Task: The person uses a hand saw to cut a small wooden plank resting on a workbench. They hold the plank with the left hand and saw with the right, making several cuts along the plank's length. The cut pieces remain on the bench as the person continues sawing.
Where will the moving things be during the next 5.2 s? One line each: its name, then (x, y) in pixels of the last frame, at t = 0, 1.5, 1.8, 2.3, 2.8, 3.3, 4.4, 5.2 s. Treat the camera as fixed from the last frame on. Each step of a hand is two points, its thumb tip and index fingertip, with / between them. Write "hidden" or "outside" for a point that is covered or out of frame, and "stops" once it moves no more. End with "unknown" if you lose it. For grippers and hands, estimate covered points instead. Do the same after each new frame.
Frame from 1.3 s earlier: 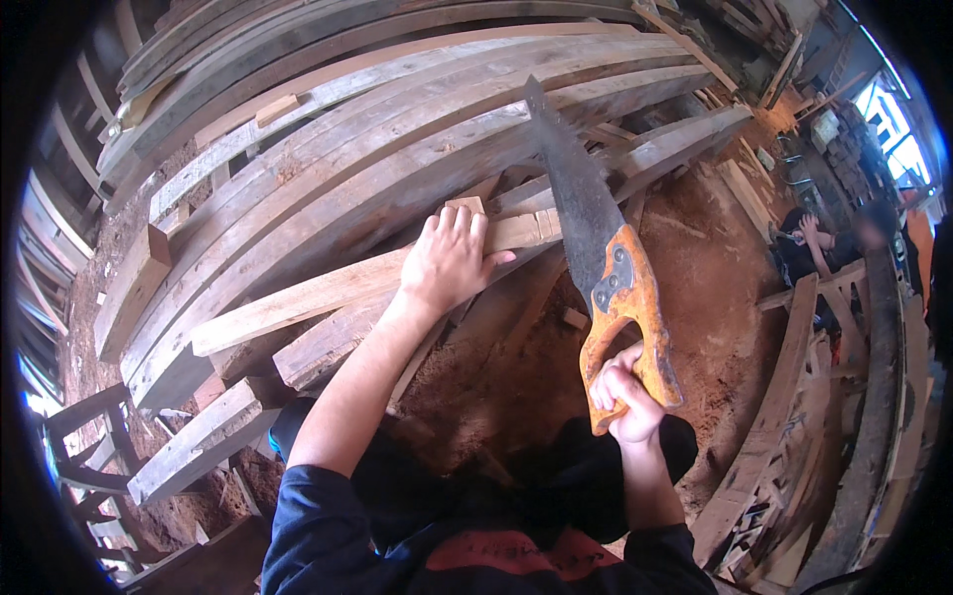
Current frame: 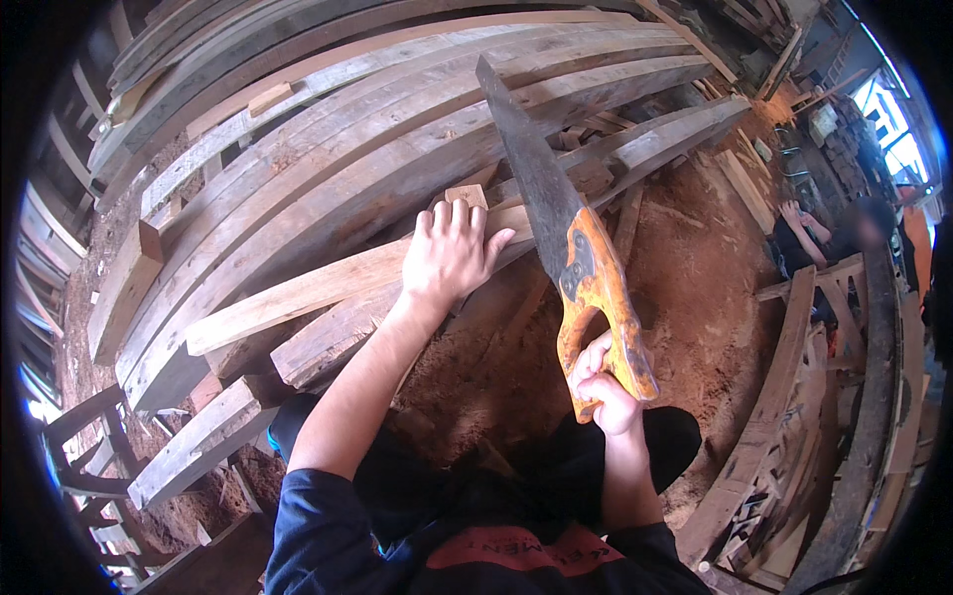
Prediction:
hand saw with orange handle: (570, 241) (553, 226) (538, 210) (557, 234) (548, 233) (540, 206) (540, 220) (558, 259)
left hand: (507, 234)/(470, 221) (490, 228)/(469, 219) stops
right hand: (582, 384)/(594, 365) (555, 363)/(567, 346) (539, 337)/(552, 323) (562, 375)/(575, 356) (538, 386)/(553, 365) (533, 335)/(542, 321) (527, 339)/(540, 327) (549, 407)/(564, 384)

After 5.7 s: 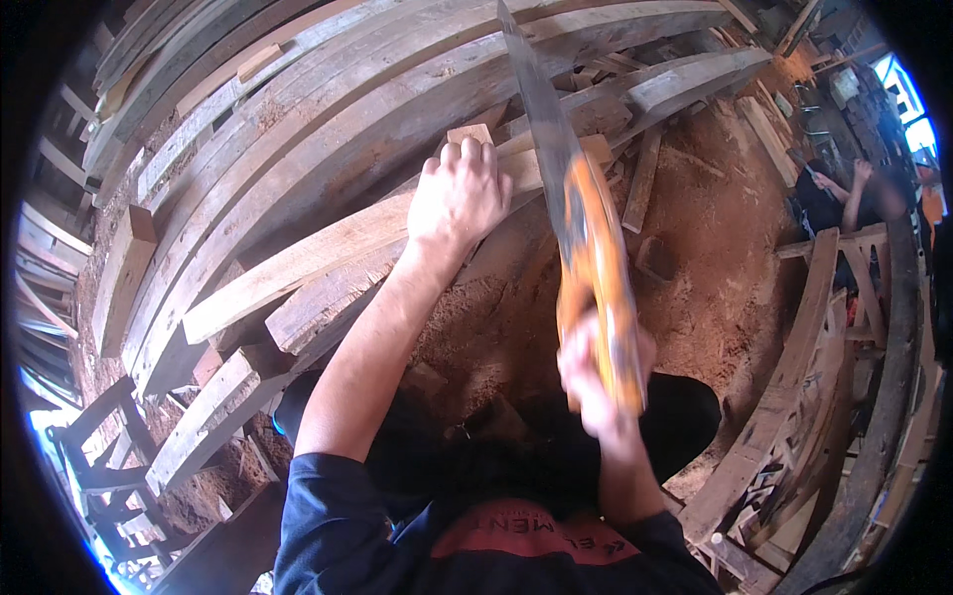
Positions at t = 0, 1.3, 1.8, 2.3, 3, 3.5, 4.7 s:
hand saw with orange handle: (573, 196) (564, 156) (573, 222) (574, 211) (571, 224) (558, 162) (700, 153)
small pale notched wooden plank: (393, 225) (392, 218) (394, 228) (396, 219) (393, 217) (395, 216) (409, 203)
right hand: (557, 366)/(578, 350) (550, 316)/(569, 296) (548, 384)/(563, 370) (543, 372)/(562, 358) (554, 368)/(557, 357) (526, 309)/(541, 300) (708, 299)/(721, 272)

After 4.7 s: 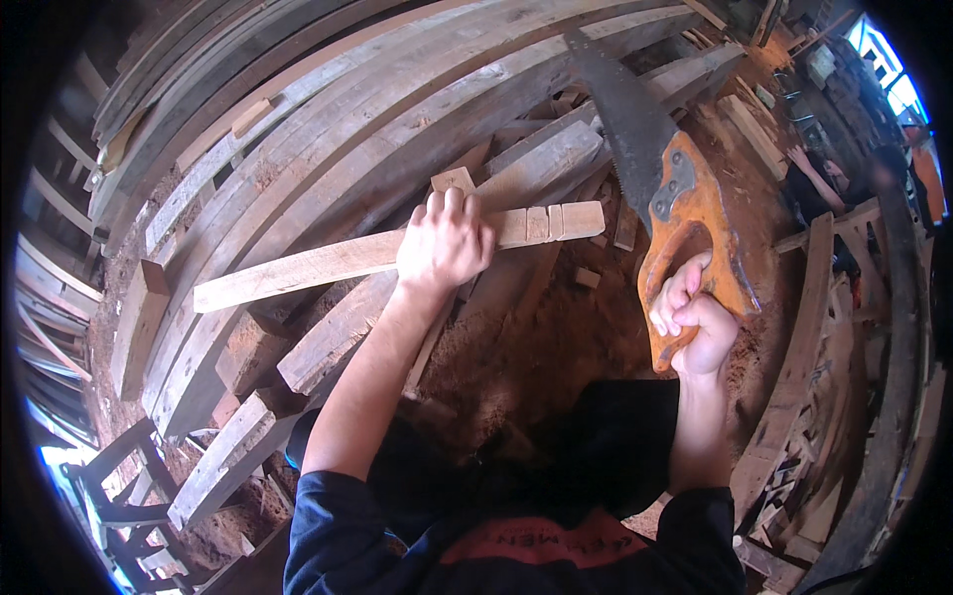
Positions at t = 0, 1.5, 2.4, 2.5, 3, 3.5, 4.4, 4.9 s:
hand saw with orange handle: (660, 171) (680, 192) (690, 201) (688, 200) (684, 194) (682, 194) (655, 203) (659, 198)
small pale notched wooden plank: (399, 250) (398, 236) (395, 218) (394, 219) (404, 248) (402, 246) (400, 246) (392, 231)
left hand: (484, 224)/(466, 217) (478, 238)/(471, 205) (471, 197)/(463, 188) (472, 195)/(462, 188) (485, 257)/(482, 222) (482, 254)/(473, 213) (484, 255)/(473, 210) (482, 231)/(465, 194)
right hand: (684, 311)/(694, 283) (704, 336)/(714, 307) (712, 339)/(721, 311) (712, 338)/(721, 310) (707, 335)/(717, 306) (701, 339)/(712, 309) (685, 337)/(693, 310) (671, 342)/(686, 310)

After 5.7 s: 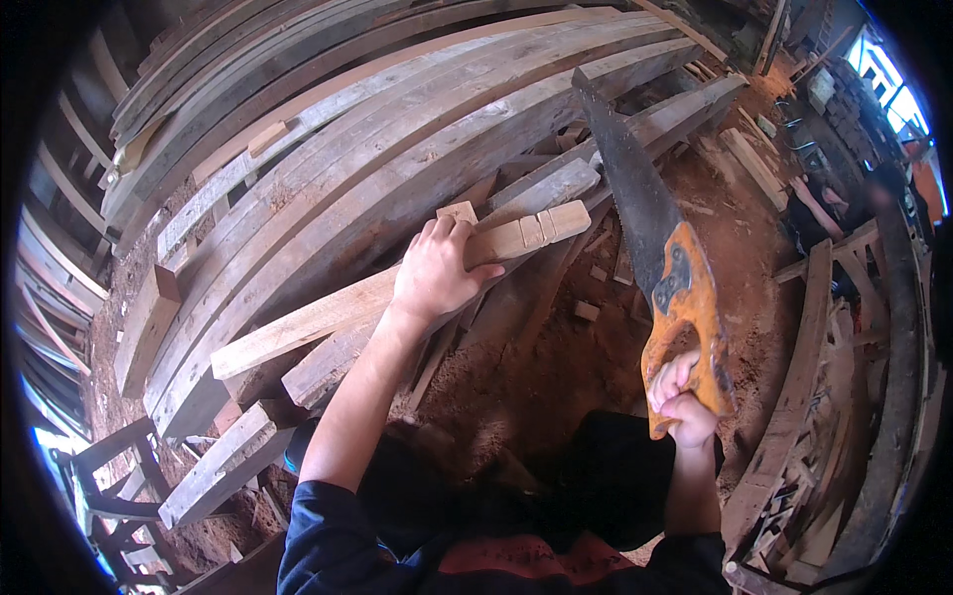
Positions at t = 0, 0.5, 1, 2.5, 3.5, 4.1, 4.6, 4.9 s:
hand saw with orange handle: (666, 256) (615, 306) (709, 284) (625, 289) (665, 256) (637, 268) (568, 260) (559, 256)
left hand: (496, 270)/(470, 228) (462, 284)/(431, 249) (427, 294)/(376, 257) (421, 289)/(374, 272) (458, 295)/(415, 244) (488, 252)/(457, 233) stops
right hand: (664, 406)/(680, 377) (636, 436)/(657, 422) (694, 415)/(704, 408) (640, 424)/(664, 416) (683, 396)/(691, 382) (629, 427)/(649, 400) (570, 412)/(586, 386) (562, 406)/(576, 383)

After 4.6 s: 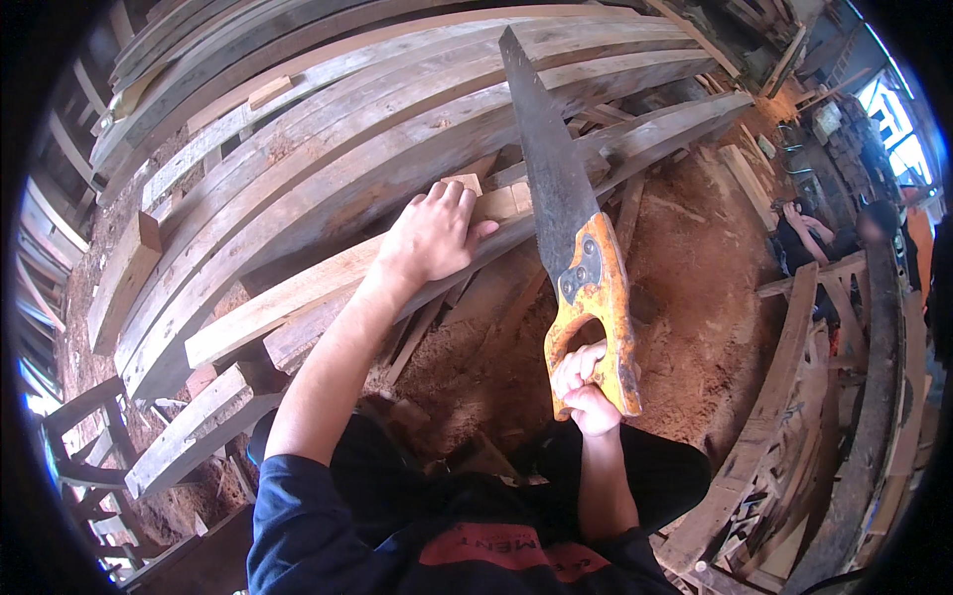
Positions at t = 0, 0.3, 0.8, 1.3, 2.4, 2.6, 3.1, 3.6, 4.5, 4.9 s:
hand saw with orange handle: (576, 241) (566, 236) (558, 234) (557, 235) (556, 259) (541, 201) (557, 230) (559, 239) (587, 245) (676, 246)
right hand: (565, 396)/(583, 370) (556, 388)/(573, 366) (550, 387)/(565, 362) (557, 382)/(573, 359) (543, 405)/(554, 386) (528, 343)/(538, 325) (571, 373)/(578, 357) (581, 392)/(593, 369) (629, 371)/(636, 346) (659, 377)/(674, 350)

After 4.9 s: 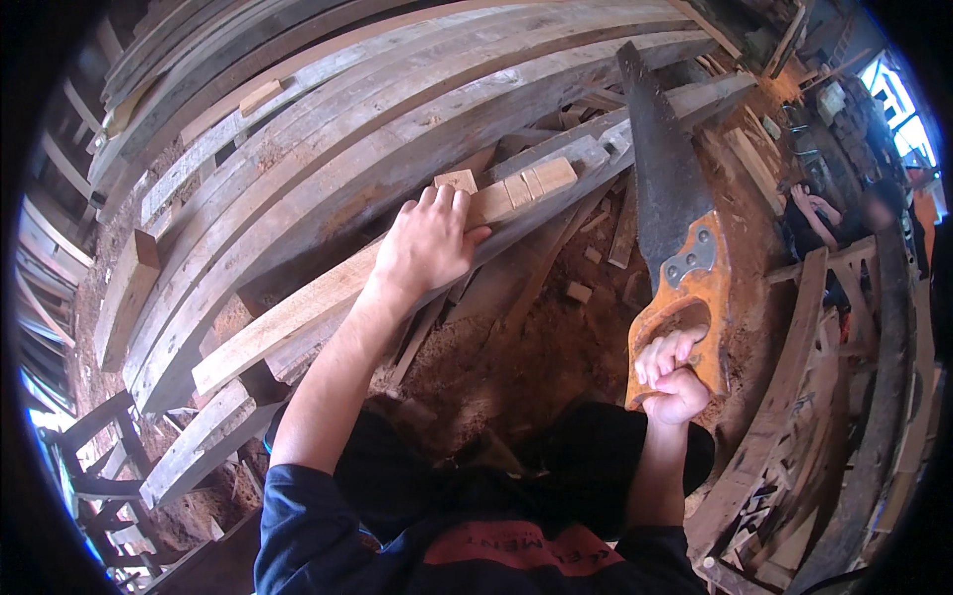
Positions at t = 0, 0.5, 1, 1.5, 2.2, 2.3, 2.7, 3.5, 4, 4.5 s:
hand saw with orange handle: (681, 241) (686, 245) (670, 241) (681, 251) (664, 249) (662, 248) (662, 242) (669, 246) (577, 240) (568, 241)
left hand: (485, 229)/(455, 210) (465, 252)/(440, 225) (447, 261)/(441, 225) (441, 225)/(425, 200) (444, 228)/(429, 213) (449, 231)/(433, 216) (472, 239)/(454, 224) (481, 235)/(460, 218) stops
right hand: (664, 380)/(680, 351) (676, 390)/(691, 360) (674, 383)/(686, 353) (677, 390)/(692, 360) (667, 390)/(682, 358) (663, 387)/(677, 356) (662, 369)/(675, 345) (654, 390)/(658, 378) (579, 398)/(600, 381) (578, 397)/(597, 379)

